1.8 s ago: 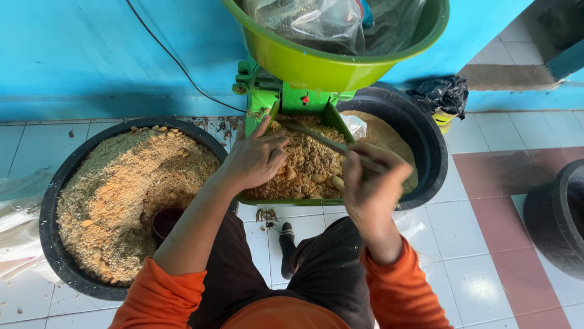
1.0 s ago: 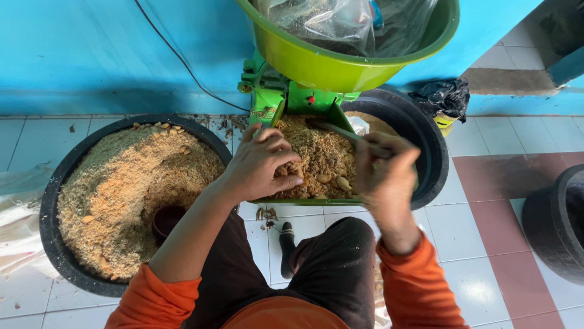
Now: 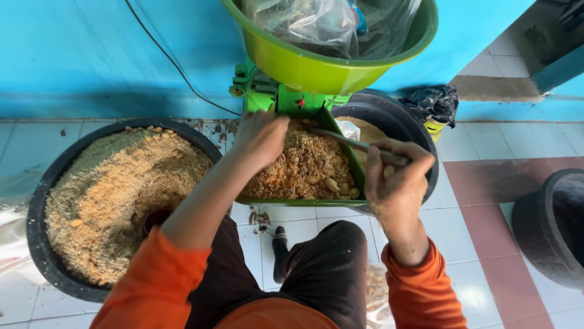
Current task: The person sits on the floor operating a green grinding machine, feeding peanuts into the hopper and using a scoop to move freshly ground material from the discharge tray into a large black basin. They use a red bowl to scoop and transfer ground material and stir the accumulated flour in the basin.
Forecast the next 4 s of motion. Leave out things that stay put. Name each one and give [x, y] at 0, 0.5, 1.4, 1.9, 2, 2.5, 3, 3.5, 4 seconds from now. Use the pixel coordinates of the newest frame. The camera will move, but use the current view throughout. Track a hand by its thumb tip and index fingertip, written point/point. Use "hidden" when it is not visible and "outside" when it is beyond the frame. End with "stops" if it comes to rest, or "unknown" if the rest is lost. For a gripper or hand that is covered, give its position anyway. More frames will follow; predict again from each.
wooden spatula: [354, 143] [327, 140] [318, 147] [335, 148] [350, 149] [336, 143] [322, 143] [337, 143] [330, 149]
left hand: [275, 133]/[277, 136] [277, 159]/[270, 146] [282, 170]/[272, 153] [283, 169]/[274, 151] [284, 169]/[274, 152] [284, 166]/[274, 152] [281, 168]/[273, 156] [284, 169]/[276, 155] [285, 169]/[277, 156]
right hand: [375, 150]/[403, 150] [344, 158]/[367, 156] [328, 156]/[351, 156] [348, 161]/[373, 161] [357, 158]/[382, 157] [347, 163]/[369, 160] [334, 164]/[355, 159] [351, 161]/[373, 159] [344, 170]/[362, 166]

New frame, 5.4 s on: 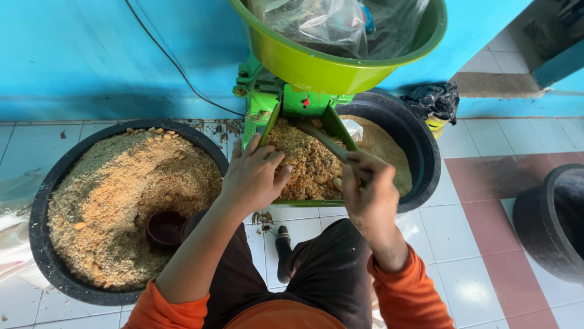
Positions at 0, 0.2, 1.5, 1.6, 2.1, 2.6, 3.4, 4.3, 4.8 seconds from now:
wooden spatula: [336, 149] [334, 145] [370, 147] [357, 143] [337, 156] [347, 146] [319, 148] [347, 149] [344, 151]
left hand: [286, 170]/[278, 159] [291, 171]/[279, 158] [301, 177]/[303, 163] [306, 178]/[305, 160] [292, 166]/[282, 164] [288, 164]/[282, 160] [290, 168]/[282, 168] stops
right hand: [345, 169]/[366, 163] [352, 166]/[371, 163] [398, 152]/[424, 145] [377, 154]/[398, 149] [356, 176]/[378, 175] [372, 157]/[397, 151] [329, 172]/[344, 169] [368, 171]/[382, 169] [364, 170]/[379, 167]

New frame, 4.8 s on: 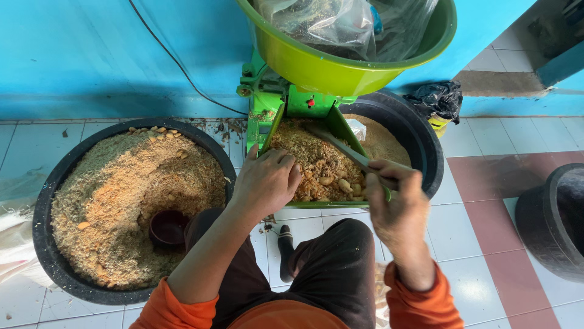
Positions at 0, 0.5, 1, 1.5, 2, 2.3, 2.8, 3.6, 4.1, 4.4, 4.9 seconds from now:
wooden spatula: [349, 152] [370, 156] [370, 150] [372, 166] [340, 147] [335, 145] [371, 150] [358, 157] [345, 149] [330, 144] [340, 144]
left hand: [294, 168]/[286, 171] [295, 172]/[287, 172] [299, 178]/[293, 171] [300, 122]/[295, 126] [287, 166]/[272, 150] [284, 170]/[273, 151] [294, 159]/[290, 137] [286, 177]/[284, 159] [290, 173]/[284, 157] [293, 174]/[285, 157] [290, 174]/[287, 163]
right hand: [369, 171]/[385, 168] [403, 169]/[429, 164] [390, 159]/[412, 153] [400, 185]/[421, 184] [356, 176]/[370, 172] [350, 167]/[364, 161] [403, 157]/[426, 157] [380, 172]/[400, 168] [364, 170]/[381, 166] [338, 163]/[352, 157] [354, 165]/[366, 159]

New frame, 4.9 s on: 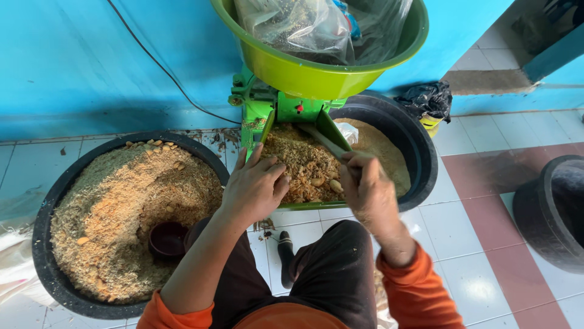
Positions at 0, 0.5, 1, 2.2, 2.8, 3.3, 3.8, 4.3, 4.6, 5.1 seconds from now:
wooden spatula: [330, 146] [317, 150] [328, 148] [350, 150] [324, 149] [344, 153] [368, 155] [332, 150] [333, 152] [359, 155]
left hand: [285, 179]/[281, 168] [284, 178]/[279, 166] [285, 176]/[279, 163] [315, 184]/[312, 174] [294, 172]/[284, 163] [294, 171]/[286, 161] [292, 172]/[286, 163] [287, 172]/[283, 161] stops
right hand: [346, 166]/[356, 160] [328, 176]/[338, 170] [336, 172]/[346, 166] [370, 160]/[386, 153] [333, 173]/[341, 168] [367, 172]/[375, 169] [413, 174]/[427, 174] [349, 166]/[357, 161] [346, 176]/[353, 171] [394, 171]/[406, 169]

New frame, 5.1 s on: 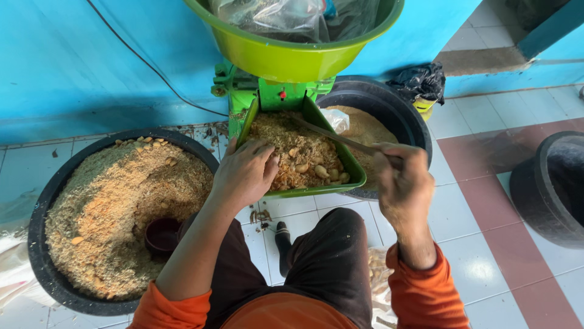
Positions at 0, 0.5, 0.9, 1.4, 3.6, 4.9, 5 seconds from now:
wooden spatula: [345, 140] [345, 143] [284, 121] [344, 117] [370, 149] [354, 173] [354, 173]
left hand: [273, 160]/[270, 149] [281, 144]/[276, 115] [287, 125]/[285, 120] [322, 128]/[321, 118] [302, 225]/[303, 206] unknown
right hand: [380, 153]/[392, 151] [369, 157]/[384, 150] [328, 134]/[318, 118] [335, 138]/[340, 110] [385, 153]/[387, 154] [284, 122]/[273, 111] [290, 118]/[280, 106]

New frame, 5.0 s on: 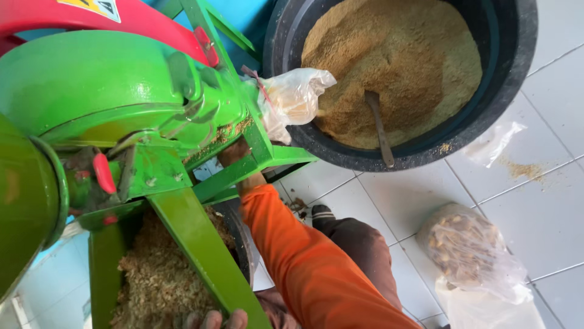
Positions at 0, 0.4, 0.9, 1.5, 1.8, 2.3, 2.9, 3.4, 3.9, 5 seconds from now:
right hand: [251, 103]/[227, 96] [269, 90]/[241, 73] [276, 106]/[250, 81] [282, 119]/[255, 92] [281, 112]/[253, 87] [273, 105]/[242, 87] [266, 92]/[239, 76] [267, 97]/[243, 81] [249, 116]/[227, 102] [365, 138]/[386, 132]

